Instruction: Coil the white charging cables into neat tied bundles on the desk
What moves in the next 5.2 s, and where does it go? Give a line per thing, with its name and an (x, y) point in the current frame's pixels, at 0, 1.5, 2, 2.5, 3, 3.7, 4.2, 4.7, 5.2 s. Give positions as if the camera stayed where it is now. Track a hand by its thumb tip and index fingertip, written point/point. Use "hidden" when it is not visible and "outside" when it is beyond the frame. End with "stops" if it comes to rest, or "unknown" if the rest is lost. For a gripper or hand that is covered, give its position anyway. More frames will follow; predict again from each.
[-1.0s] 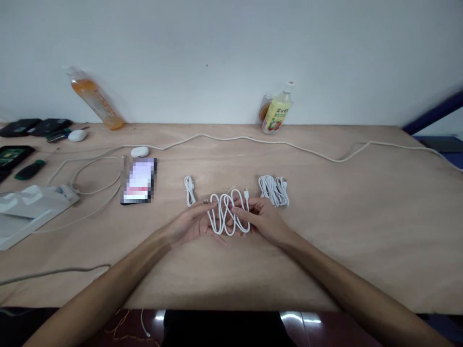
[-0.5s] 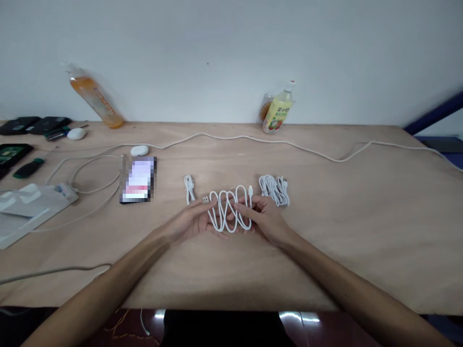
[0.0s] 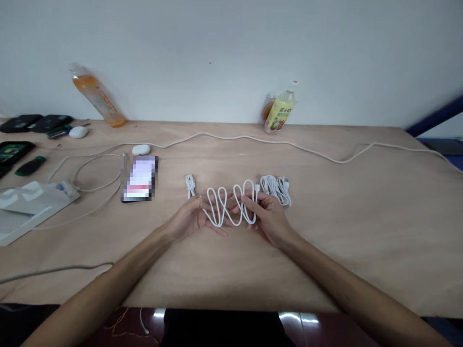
left hand: (212, 204)/(233, 196) (223, 218)/(234, 209) (221, 221)/(238, 211) (229, 212)/(240, 207) (228, 215)/(240, 203) (216, 218)/(235, 203) (214, 208)/(233, 193) (217, 195)/(235, 193) (215, 193)/(233, 187)
right hand: (238, 196)/(233, 202) (226, 220)/(223, 212) (230, 210)/(228, 210) (234, 204)/(229, 205) (236, 203)/(231, 204) (249, 191)/(233, 204) (242, 195)/(235, 209) (235, 201)/(241, 221) (239, 197)/(233, 209)

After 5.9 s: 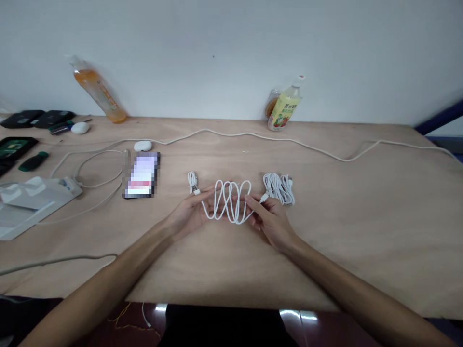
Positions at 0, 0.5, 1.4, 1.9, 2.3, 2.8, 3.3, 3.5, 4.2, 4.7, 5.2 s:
white charging cable: (231, 201) (226, 198) (221, 219) (222, 246) (230, 241) (247, 230) (247, 222) (247, 222) (246, 224) (245, 221) (239, 219)
left hand: (218, 189)/(232, 184) (221, 195)/(233, 192) (239, 242)/(239, 233) (238, 276)/(239, 260) (245, 268)/(239, 245) (243, 218)/(242, 236) (242, 212)/(238, 229) (242, 210)/(236, 229) (245, 218)/(241, 223) (241, 213)/(236, 223) (236, 205)/(237, 222)
right hand: (242, 196)/(235, 206) (239, 202)/(233, 201) (233, 222)/(227, 208) (223, 256)/(214, 237) (237, 228)/(234, 243) (246, 213)/(246, 229) (247, 205)/(249, 226) (245, 206)/(246, 226) (238, 203)/(246, 230) (239, 205)/(249, 227) (239, 208)/(236, 219)

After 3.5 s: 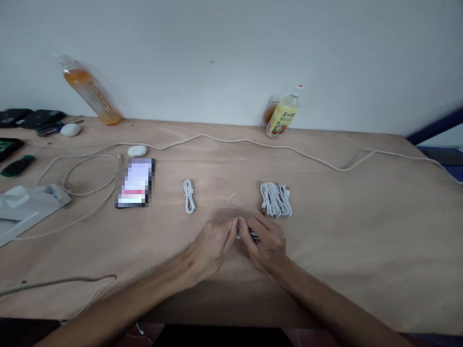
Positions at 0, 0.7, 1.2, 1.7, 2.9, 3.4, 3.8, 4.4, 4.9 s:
white charging cable: (245, 235) (243, 238) (243, 235) (236, 232) (238, 237) (241, 243) (238, 239) (242, 245) (240, 237)
left hand: (239, 223)/(233, 242) (243, 232)/(238, 236) (239, 228)/(233, 236) (234, 218)/(234, 234) (236, 221)/(230, 245) (242, 236)/(234, 241) (234, 224)/(232, 236) (240, 234)/(233, 245) (236, 225)/(233, 239)
right hand: (242, 219)/(243, 240) (235, 216)/(243, 243) (236, 217)/(246, 241) (237, 222)/(233, 232) (240, 224)/(240, 244) (232, 224)/(243, 250) (238, 227)/(243, 249) (237, 222)/(250, 250) (243, 225)/(243, 246)

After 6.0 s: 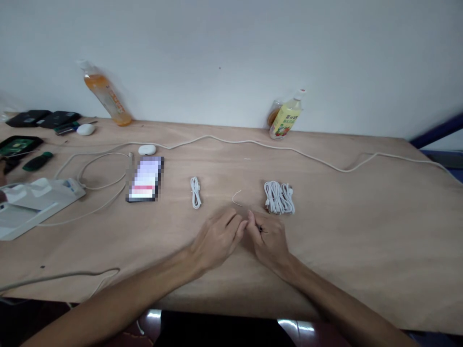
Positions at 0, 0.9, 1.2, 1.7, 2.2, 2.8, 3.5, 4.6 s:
white charging cable: (249, 228) (241, 229) (240, 232) (245, 233) (243, 231) (239, 228) (242, 229) (236, 219)
left hand: (246, 223)/(242, 231) (238, 214)/(238, 233) (241, 216)/(236, 239) (244, 220)/(237, 231) (241, 219)/(238, 232) (236, 213)/(233, 227) (238, 214)/(234, 228) (234, 210)/(232, 217)
right hand: (250, 212)/(251, 236) (242, 216)/(238, 229) (242, 214)/(240, 231) (239, 211)/(247, 240) (245, 215)/(247, 237) (242, 216)/(243, 235) (243, 217)/(240, 232) (240, 203)/(236, 218)

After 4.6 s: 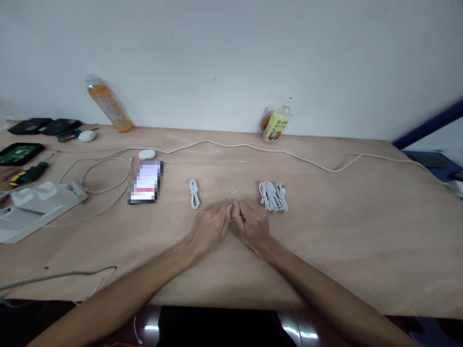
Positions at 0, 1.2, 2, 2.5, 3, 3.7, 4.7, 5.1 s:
white charging cable: (233, 218) (232, 220) (235, 219) (237, 222) (240, 218) (239, 218) (219, 196) (217, 190)
thin white twist tie: (230, 196) (230, 196) (230, 196) (230, 196) (230, 196) (230, 196) (230, 205) (230, 201)
left hand: (231, 208)/(229, 217) (229, 207)/(229, 222) (232, 207)/(232, 226) (233, 208)/(231, 231) (238, 215)/(233, 223) (233, 211)/(236, 217) (220, 183)/(221, 205) (229, 190)/(225, 198)
right hand: (236, 202)/(232, 217) (234, 204)/(230, 219) (237, 203)/(234, 218) (237, 206)/(236, 223) (238, 201)/(245, 223) (238, 204)/(242, 224) (233, 200)/(231, 205) (232, 198)/(232, 205)

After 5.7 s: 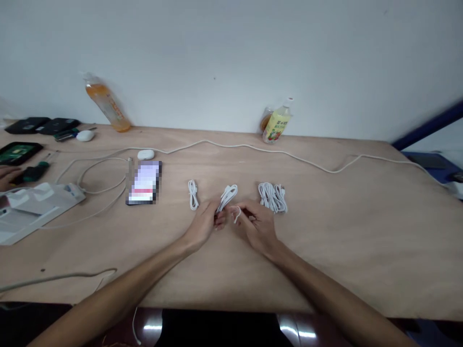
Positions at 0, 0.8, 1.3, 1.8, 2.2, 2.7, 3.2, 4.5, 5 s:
thin white twist tie: (238, 213) (228, 208) (229, 206) (225, 210) (225, 208) (226, 209) (225, 209) hidden hidden
left hand: (229, 197)/(225, 211) (231, 209)/(233, 221) (228, 206)/(228, 222) (226, 200)/(224, 219) (230, 199)/(216, 213) (225, 197)/(214, 214) (223, 202)/(210, 216) (234, 197)/(231, 210) (237, 198)/(231, 209)

